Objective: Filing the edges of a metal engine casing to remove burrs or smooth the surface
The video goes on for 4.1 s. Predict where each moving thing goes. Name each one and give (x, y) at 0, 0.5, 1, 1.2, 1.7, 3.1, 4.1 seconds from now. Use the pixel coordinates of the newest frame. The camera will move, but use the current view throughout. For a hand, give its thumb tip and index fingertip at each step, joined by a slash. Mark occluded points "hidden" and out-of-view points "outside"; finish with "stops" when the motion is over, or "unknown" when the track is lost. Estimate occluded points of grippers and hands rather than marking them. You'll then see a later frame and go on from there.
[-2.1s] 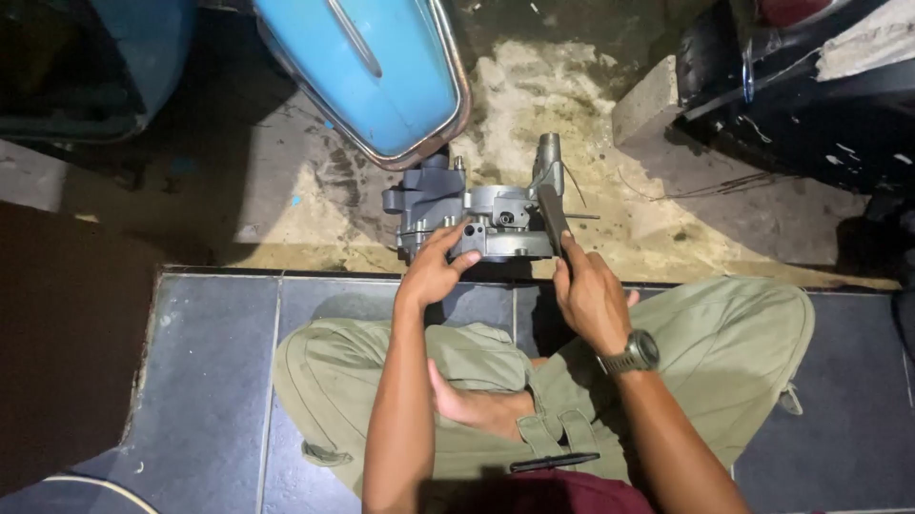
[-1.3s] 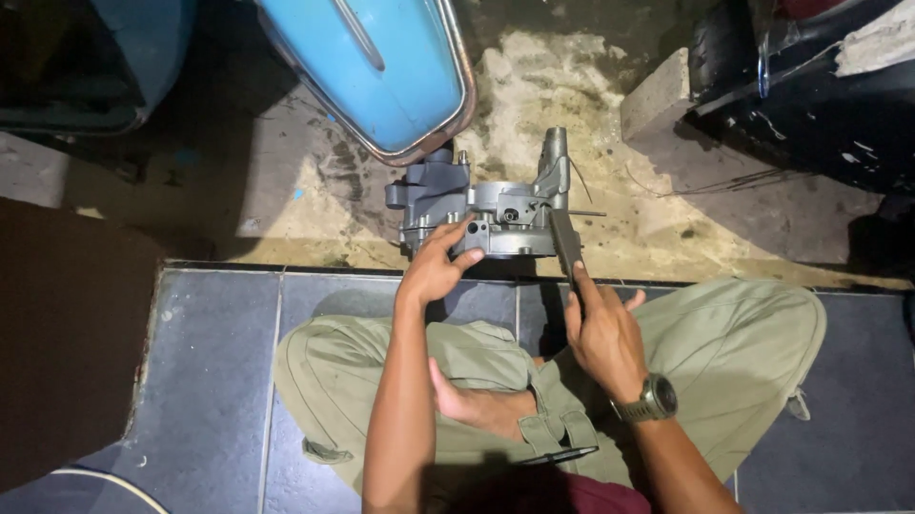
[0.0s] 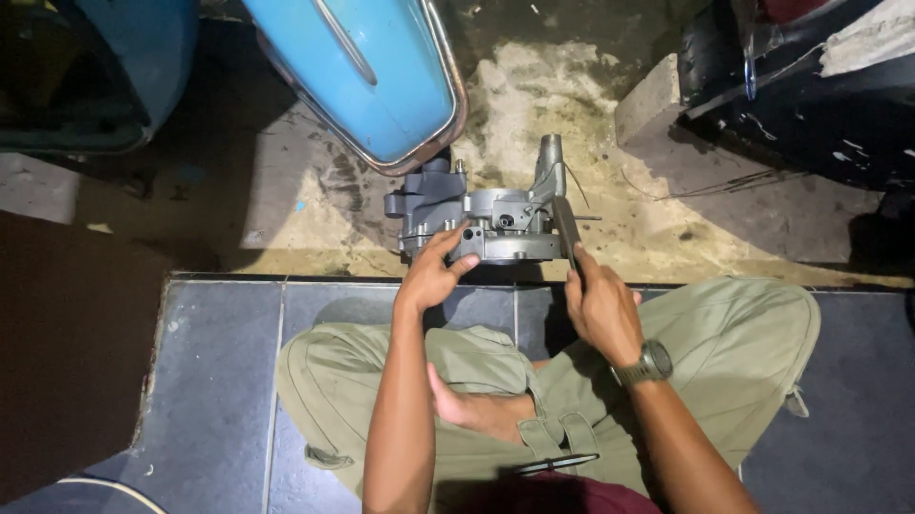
flat metal file: (569, 236) (570, 237) (569, 231) (556, 252) (547, 250) (536, 250) (543, 244)
left hand: (477, 261)/(469, 224) (477, 262)/(468, 223) (474, 258)/(466, 222) (475, 261)/(467, 224) (474, 262)/(466, 224) (472, 264)/(464, 227) (520, 241)/(509, 223)
right hand: (573, 275)/(577, 250) (572, 281)/(577, 255) (571, 271)/(576, 243) (565, 302)/(567, 273) (554, 301)/(556, 269) (539, 301)/(541, 265) (541, 284)/(545, 255)

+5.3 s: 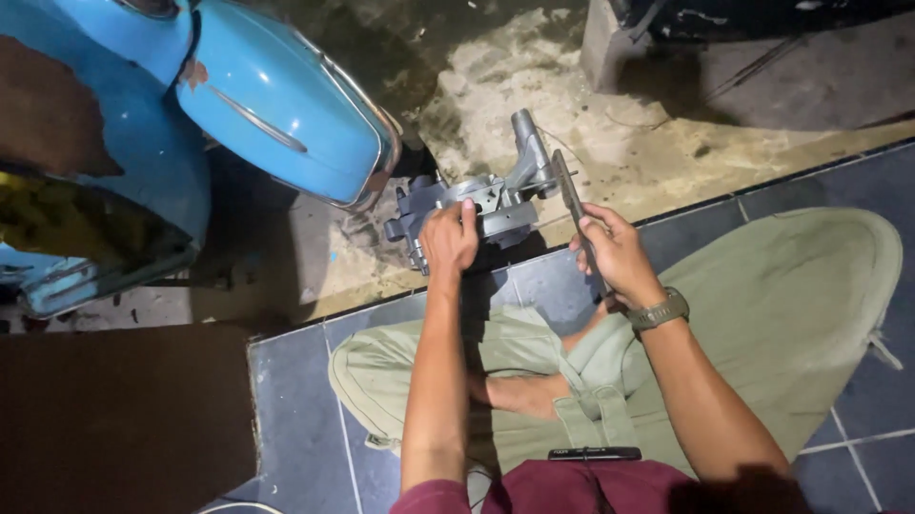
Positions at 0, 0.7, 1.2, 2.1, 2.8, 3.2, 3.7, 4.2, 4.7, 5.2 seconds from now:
flat metal file: (575, 207) (553, 201) (559, 206) (513, 212) (513, 214) (504, 215) (518, 209) (528, 204) (524, 205) (510, 209)
left hand: (467, 203)/(468, 214) (464, 200)/(468, 216) (462, 196)/(465, 214) (458, 202)/(461, 212) (458, 202)/(464, 212) (457, 199)/(463, 210) (458, 199)/(463, 211) (457, 198)/(463, 209) (455, 198)/(461, 209) (454, 186)/(466, 209)
right hand: (586, 219)/(582, 205) (559, 230)/(566, 208) (564, 225)/(564, 212) (525, 251)/(520, 224) (528, 252)/(521, 227) (520, 257)/(513, 229) (531, 246)/(526, 219) (541, 243)/(539, 214) (535, 246)/(530, 218) (524, 254)/(521, 226)

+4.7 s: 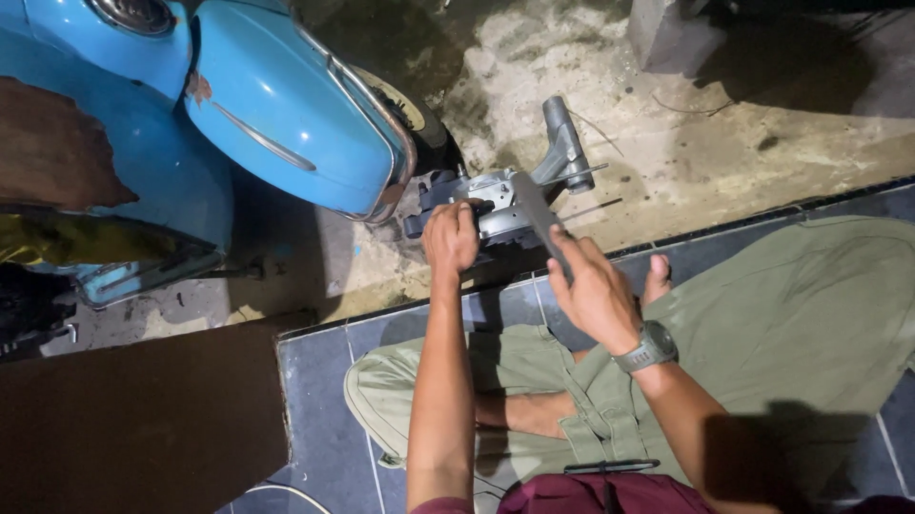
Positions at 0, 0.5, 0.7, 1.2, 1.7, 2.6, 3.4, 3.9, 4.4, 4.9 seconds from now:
left hand: (468, 204)/(477, 212) (465, 195)/(481, 214) (460, 198)/(485, 210) (482, 215)/(487, 215) (482, 219)/(489, 218) (488, 221)/(486, 220) stops

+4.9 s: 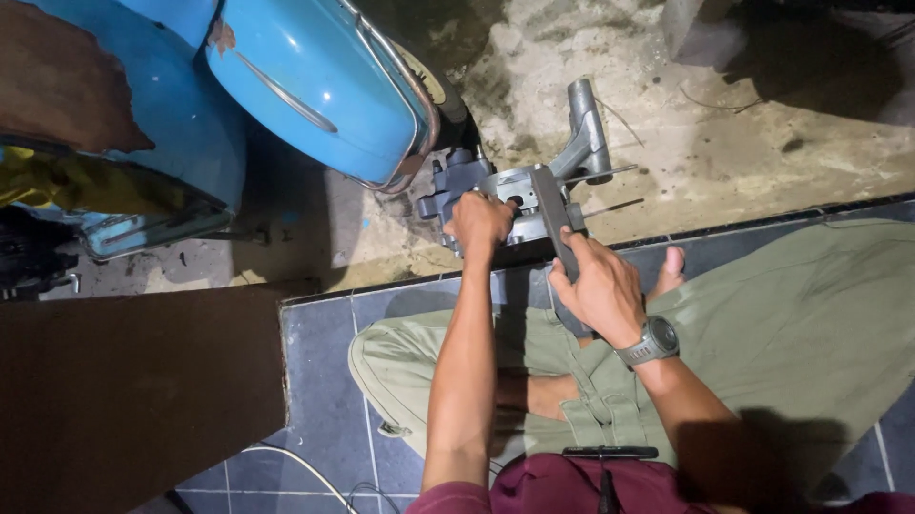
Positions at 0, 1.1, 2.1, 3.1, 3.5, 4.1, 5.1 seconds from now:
left hand: (512, 207)/(500, 210) (504, 190)/(501, 201) (499, 190)/(508, 196) stops

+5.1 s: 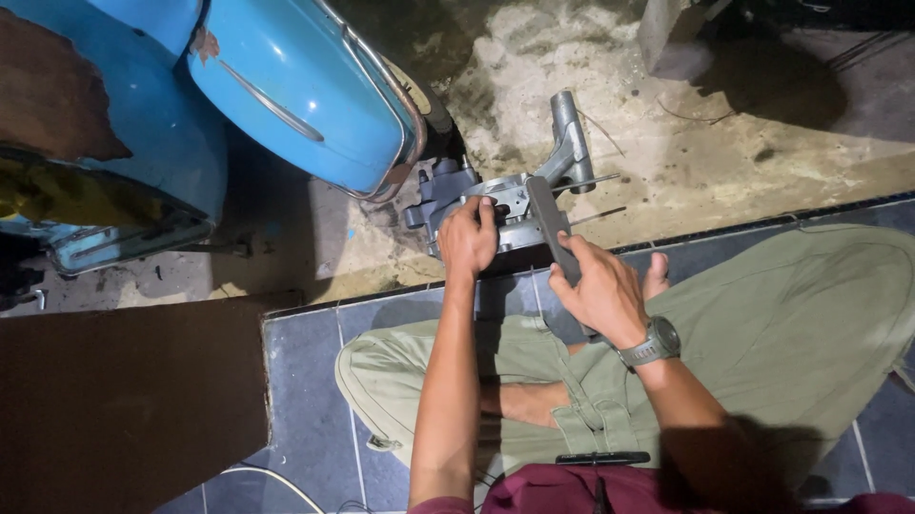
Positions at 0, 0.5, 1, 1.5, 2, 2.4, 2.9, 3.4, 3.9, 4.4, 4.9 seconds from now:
flat metal file: (550, 224) (543, 225) (545, 227) (546, 223) (548, 223) (554, 221) (547, 210) (548, 212) (582, 198) (570, 208) (563, 213)
left hand: (482, 202)/(492, 207) (483, 202)/(493, 206) (498, 204)/(490, 185) (499, 203)/(492, 180) (492, 184)/(488, 174) (462, 186)/(472, 173) (450, 192)/(470, 173) (467, 190)/(479, 168) (471, 186)/(479, 167) (482, 190)/(480, 165) (502, 201)/(482, 162)
right hand: (556, 270)/(561, 241) (553, 272)/(557, 243) (553, 275)/(557, 246) (553, 273)/(557, 243) (553, 269)/(557, 241) (558, 266)/(566, 239) (552, 259)/(560, 230) (551, 261)/(558, 231) (585, 242)/(596, 212) (576, 256)/(584, 225) (567, 262)/(577, 232)

